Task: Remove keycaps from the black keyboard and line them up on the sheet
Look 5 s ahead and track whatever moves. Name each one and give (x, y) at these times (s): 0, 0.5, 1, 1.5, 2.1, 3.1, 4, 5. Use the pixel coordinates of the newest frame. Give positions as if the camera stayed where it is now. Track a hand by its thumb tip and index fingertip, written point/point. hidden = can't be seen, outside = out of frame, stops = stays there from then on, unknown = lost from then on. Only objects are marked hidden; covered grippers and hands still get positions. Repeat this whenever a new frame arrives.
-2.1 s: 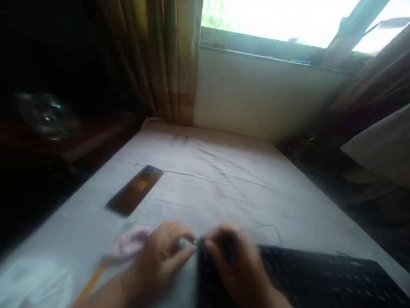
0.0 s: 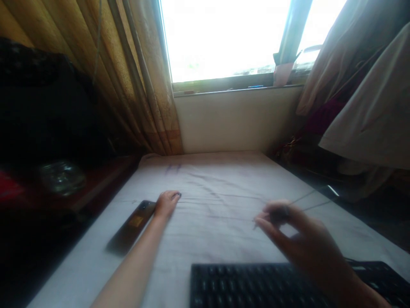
wire keycap puller with black handle: (281, 214) (279, 214) (250, 229) (227, 246) (227, 259) (227, 254) (224, 252) (218, 254)
right hand: (261, 219)/(266, 217) (262, 219)/(265, 215) (238, 239)/(239, 233) (219, 262)/(218, 256) (218, 266)/(217, 264) (217, 261)/(218, 259) (214, 261)/(215, 261) (211, 261)/(211, 268)

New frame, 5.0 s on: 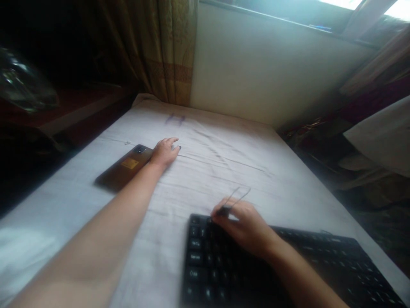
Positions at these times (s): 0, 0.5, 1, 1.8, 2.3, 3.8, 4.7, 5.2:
wire keycap puller with black handle: (224, 211) (222, 214) (225, 213) (233, 209) (226, 216) (229, 211) (224, 212) (221, 212)

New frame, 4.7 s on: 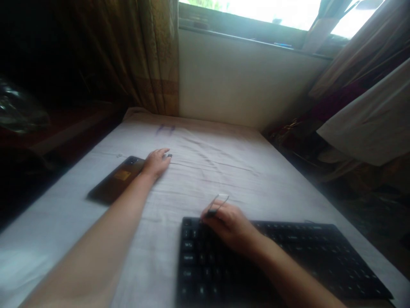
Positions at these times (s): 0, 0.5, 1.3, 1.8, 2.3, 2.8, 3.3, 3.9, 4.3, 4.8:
wire keycap puller with black handle: (212, 212) (210, 213) (210, 208) (212, 209) (215, 207) (213, 210) (213, 212) (223, 198) (233, 187) (233, 189)
small black keycap: hidden hidden hidden hidden hidden hidden hidden (209, 218) (220, 197) (218, 192)
left hand: (169, 158)/(169, 150) (169, 158)/(170, 151) (213, 186)/(214, 194) (222, 193)/(215, 207) (196, 181)/(196, 184) (196, 187)/(199, 182) (199, 193)/(200, 181) (201, 194)/(202, 181) (209, 195)/(211, 192) (213, 199)/(214, 197)
right hand: (204, 218)/(202, 224) (203, 222)/(202, 224) (205, 217)/(205, 224) (206, 218)/(201, 215) (208, 213)/(205, 217) (205, 217)/(203, 222) (206, 218)/(203, 222) (213, 205)/(213, 214) (222, 189)/(221, 196) (225, 190)/(218, 186)

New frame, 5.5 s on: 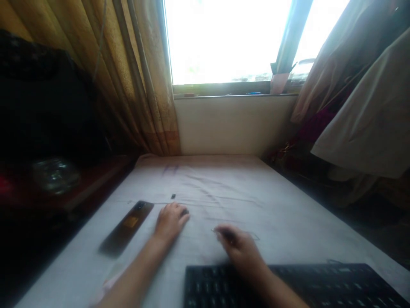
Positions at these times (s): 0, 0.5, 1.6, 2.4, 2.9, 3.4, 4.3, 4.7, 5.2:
wire keycap puller with black handle: (229, 235) (227, 236) (226, 238) (225, 239) (224, 239) (225, 238) (226, 238) (224, 250) (219, 261)
small black keycap: (186, 211) (184, 204) hidden (178, 197) stops
left hand: (187, 215)/(187, 212) (180, 208)/(184, 205) unknown
right hand: (218, 234)/(214, 232) (218, 235)/(213, 234) (216, 237)/(211, 236) (216, 238)/(211, 238) (216, 238)/(210, 239) (216, 238)/(211, 238) (216, 247)/(219, 253) (216, 261)/(215, 267) (211, 266)/(216, 276)

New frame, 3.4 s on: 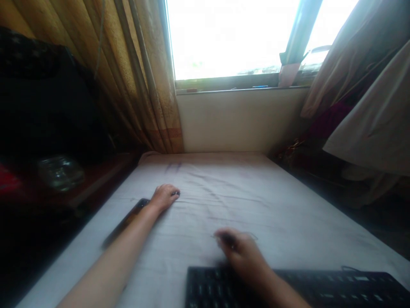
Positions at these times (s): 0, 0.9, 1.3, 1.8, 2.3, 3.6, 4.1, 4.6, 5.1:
wire keycap puller with black handle: (228, 239) (230, 239) (228, 252) (222, 263) (221, 259) (224, 255) (227, 251) (226, 245) (220, 247)
small black keycap: hidden hidden hidden hidden hidden (206, 266) (206, 265) (195, 243) (190, 237)
right hand: (219, 238)/(214, 238) (219, 249)/(222, 255) (218, 263)/(218, 269) (214, 268)/(219, 279) (216, 263)/(219, 275) (213, 261)/(210, 267) (216, 251)/(211, 253) (231, 244)/(226, 246) (230, 249)/(227, 252)

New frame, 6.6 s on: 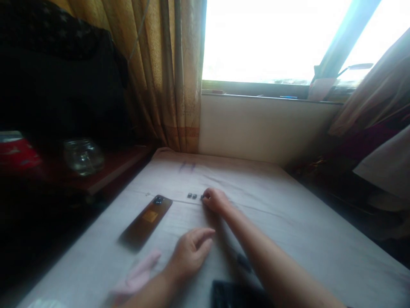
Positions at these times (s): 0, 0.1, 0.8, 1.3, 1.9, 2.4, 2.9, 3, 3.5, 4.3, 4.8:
wire keycap puller with black handle: (243, 263) (243, 263) (243, 263) (243, 263) (249, 258) (263, 237) (269, 258) (265, 256) (287, 290) (271, 284) (276, 289)
left hand: (210, 241)/(215, 233) (210, 241)/(215, 233) (209, 242)/(215, 234) (210, 242)/(215, 234) (215, 245)/(216, 238) (216, 248)/(218, 242) (216, 252)/(219, 247) (217, 253)/(220, 248) (228, 272)/(231, 278) stops
right hand: (205, 199)/(203, 197) (205, 199)/(202, 197) (204, 200)/(202, 195) (232, 222)/(230, 222) (268, 278)/(260, 270) (267, 262)/(265, 260) (264, 277)/(262, 276) (264, 277)/(257, 272) (271, 296)/(265, 300) (258, 290)/(259, 302) (264, 290)/(262, 299)

